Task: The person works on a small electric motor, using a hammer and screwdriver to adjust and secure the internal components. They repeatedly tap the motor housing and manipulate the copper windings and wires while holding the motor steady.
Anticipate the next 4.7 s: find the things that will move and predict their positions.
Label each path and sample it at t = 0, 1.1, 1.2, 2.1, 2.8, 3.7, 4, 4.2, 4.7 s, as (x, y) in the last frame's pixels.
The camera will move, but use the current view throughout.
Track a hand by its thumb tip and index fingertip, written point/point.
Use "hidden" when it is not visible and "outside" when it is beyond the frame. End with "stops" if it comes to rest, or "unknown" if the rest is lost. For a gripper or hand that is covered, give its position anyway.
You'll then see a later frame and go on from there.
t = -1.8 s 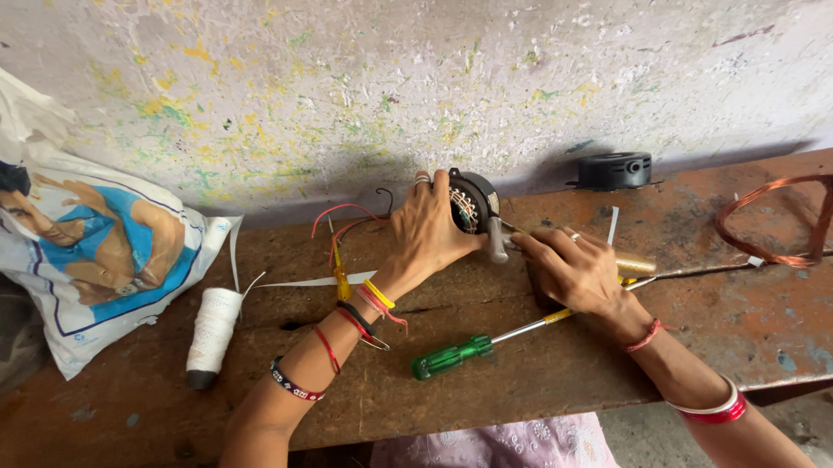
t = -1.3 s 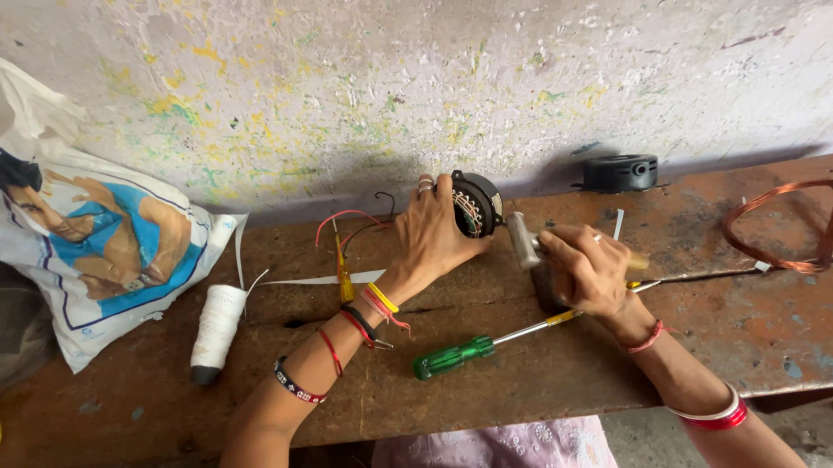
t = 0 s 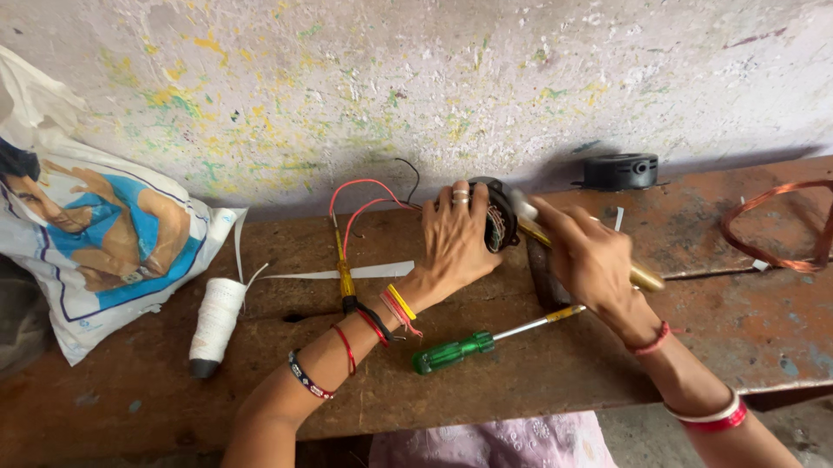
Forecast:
small hammer with wooden handle: (588, 243) (582, 233) (577, 239) (598, 234) (596, 236) (583, 245) (572, 250) (588, 238) (576, 244)
right hand: (553, 219)/(537, 193) (551, 209)/(546, 189) (546, 226)/(530, 199) (565, 210)/(569, 185) (570, 215)/(565, 189) (546, 222)/(540, 202) (542, 231)/(532, 206) (568, 217)/(567, 195) (553, 230)/(545, 210)

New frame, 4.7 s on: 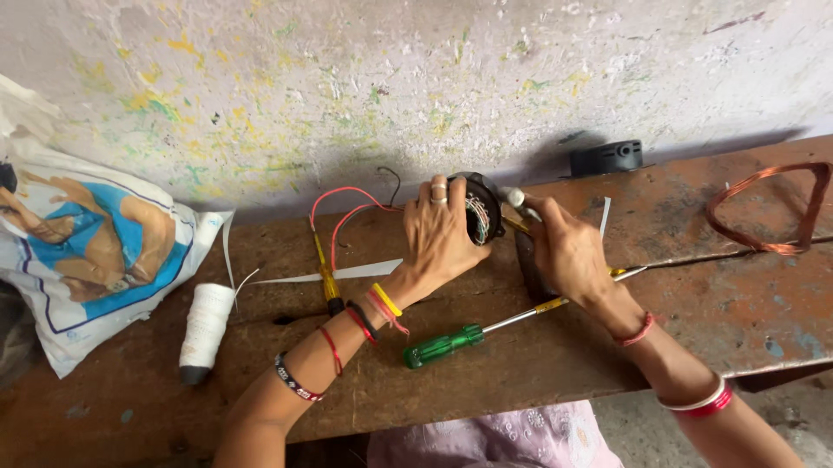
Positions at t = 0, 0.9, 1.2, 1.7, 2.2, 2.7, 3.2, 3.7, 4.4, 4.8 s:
small black electric motor with copper windings and wires: (479, 209) (481, 212) (478, 212) (474, 212) (450, 197) (449, 192) (447, 193) (437, 192) (432, 180) (429, 180)
small hammer with wooden handle: (564, 235) (585, 276) (585, 276) (585, 276) (579, 269) (587, 265) (589, 266) (580, 264) stops
round black motor end cover: (605, 159) (606, 164) (616, 177) (664, 223) stops
thin yellow screwdriver: (521, 227) (521, 227) (521, 227) (521, 227) (539, 254) (533, 249) stops
left hand: (484, 249)/(460, 182) (486, 249)/(463, 186) (483, 249)/(459, 184) (484, 251)/(453, 185) (472, 223)/(421, 186) (436, 184)/(415, 179) (394, 212)/(410, 160) (371, 157)/(365, 142) (345, 136)/(356, 137) (411, 194)/(403, 207)
right hand: (540, 221)/(532, 201) (634, 184)/(611, 142) (632, 199)/(626, 165) (571, 278)/(575, 247) (548, 277)/(554, 251) (555, 271)/(556, 247) (552, 272)/(557, 246) (544, 272)/(550, 253) (459, 210)/(469, 154) (432, 226)/(448, 159)

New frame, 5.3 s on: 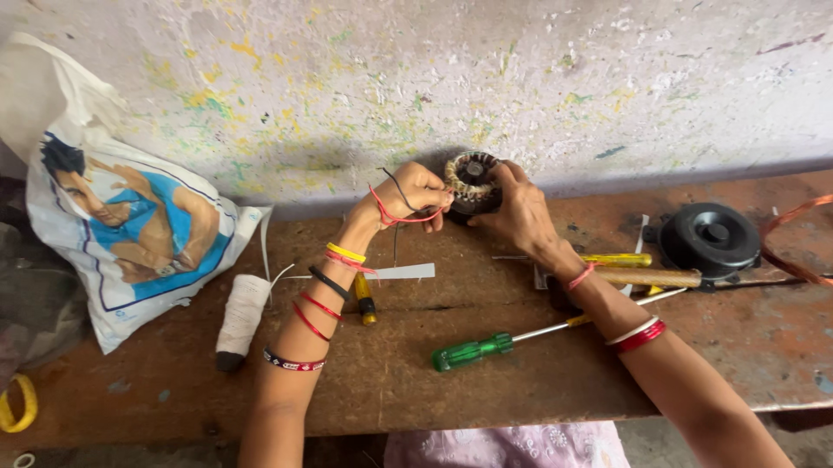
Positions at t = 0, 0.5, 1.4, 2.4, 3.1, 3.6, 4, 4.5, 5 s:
small black electric motor with copper windings and wires: (474, 183) (485, 170) (478, 198) (484, 197) (486, 192) (492, 191) (504, 207) stops
left hand: (448, 197)/(440, 212) (460, 174)/(460, 191) (447, 155)/(463, 163) (474, 240)/(446, 168) (488, 227)/(458, 166) (491, 234)/(463, 167) (504, 251)/(473, 175) (499, 257)/(471, 172) (455, 234)/(451, 224)
right hand: (472, 218)/(488, 173) (484, 209)/(500, 167) (485, 210)/(504, 196) (513, 197)/(512, 197) (527, 176)/(530, 195) (505, 204)/(515, 157) (527, 217)/(534, 174) (524, 204)/(525, 174) (508, 206)/(522, 171)

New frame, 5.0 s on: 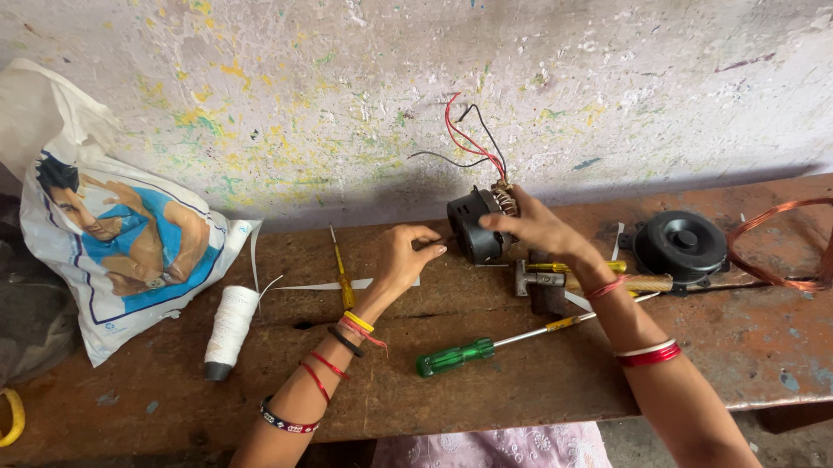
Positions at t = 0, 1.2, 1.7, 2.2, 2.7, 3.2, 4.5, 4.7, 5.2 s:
left hand: (440, 250)/(437, 240) (427, 252)/(424, 243) (426, 249)/(426, 253) (431, 253)/(428, 247) (433, 246)/(428, 239) (435, 247)/(430, 237) (430, 249)/(429, 237) (431, 251)/(430, 237) (476, 273)/(450, 199)
right hand: (489, 224)/(505, 189) (502, 238)/(498, 194) (505, 239)/(499, 196) (511, 225)/(501, 195) (505, 248)/(498, 193) (508, 242)/(505, 190) (516, 249)/(507, 195) (510, 252)/(507, 193) (503, 255)/(499, 191)

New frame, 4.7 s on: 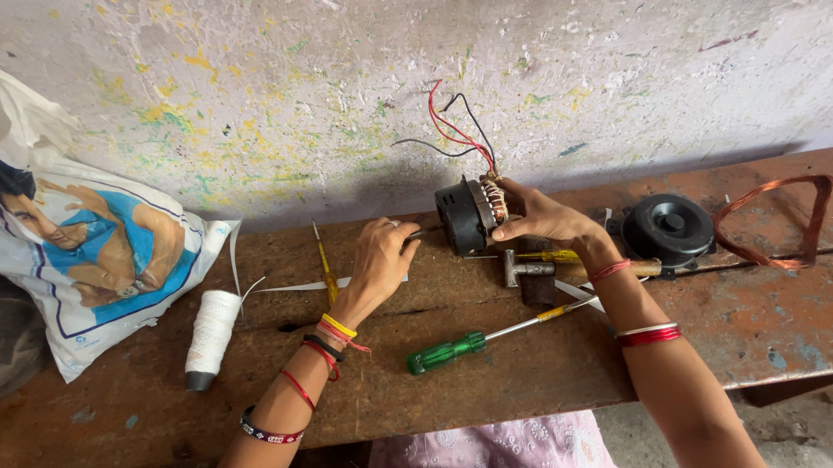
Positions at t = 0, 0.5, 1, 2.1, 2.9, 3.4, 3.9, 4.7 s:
left hand: (416, 242)/(414, 228) (463, 262)/(433, 188) (473, 255)/(453, 184) (404, 237)/(405, 231) (413, 225)/(415, 225) (408, 225)/(410, 228) (408, 227)/(410, 228) (473, 254)/(450, 194)
right hand: (496, 240)/(491, 179) (490, 243)/(483, 177) (483, 250)/(474, 179) (499, 251)/(492, 182) (512, 235)/(497, 197) (504, 238)/(499, 175) (498, 238)/(489, 187) (500, 254)/(478, 188)

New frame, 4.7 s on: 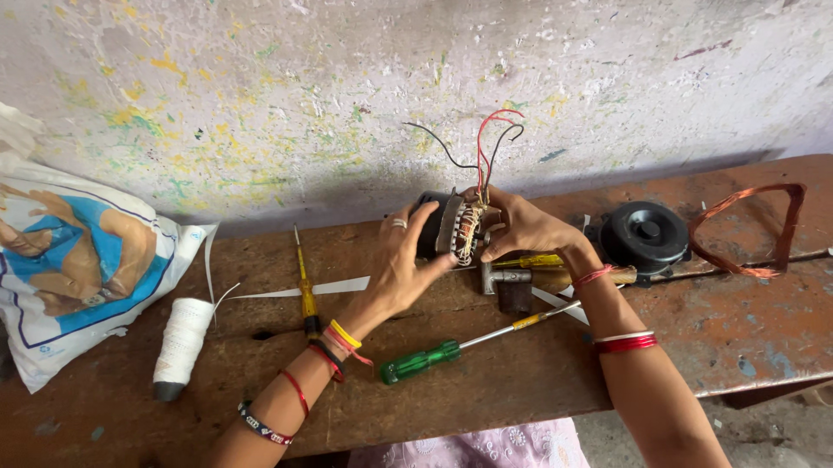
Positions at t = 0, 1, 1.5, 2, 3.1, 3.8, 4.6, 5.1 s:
small black electric motor with copper windings and wires: (449, 229) (446, 236) (431, 222) (421, 214) (417, 211) (437, 225) (436, 230) (442, 232)
left hand: (455, 263)/(432, 202) (447, 274)/(432, 205) (427, 245)/(404, 190) (414, 230)/(394, 185) (407, 223)/(384, 186) (441, 260)/(422, 195) (441, 270)/(408, 196) (441, 274)/(424, 194)
right hand: (482, 263)/(461, 196) (479, 263)/(471, 219) (478, 239)/(472, 202) (483, 226)/(477, 218) (464, 235)/(460, 224) (469, 232)/(467, 250) (498, 232)/(493, 222) (521, 283)/(518, 267)

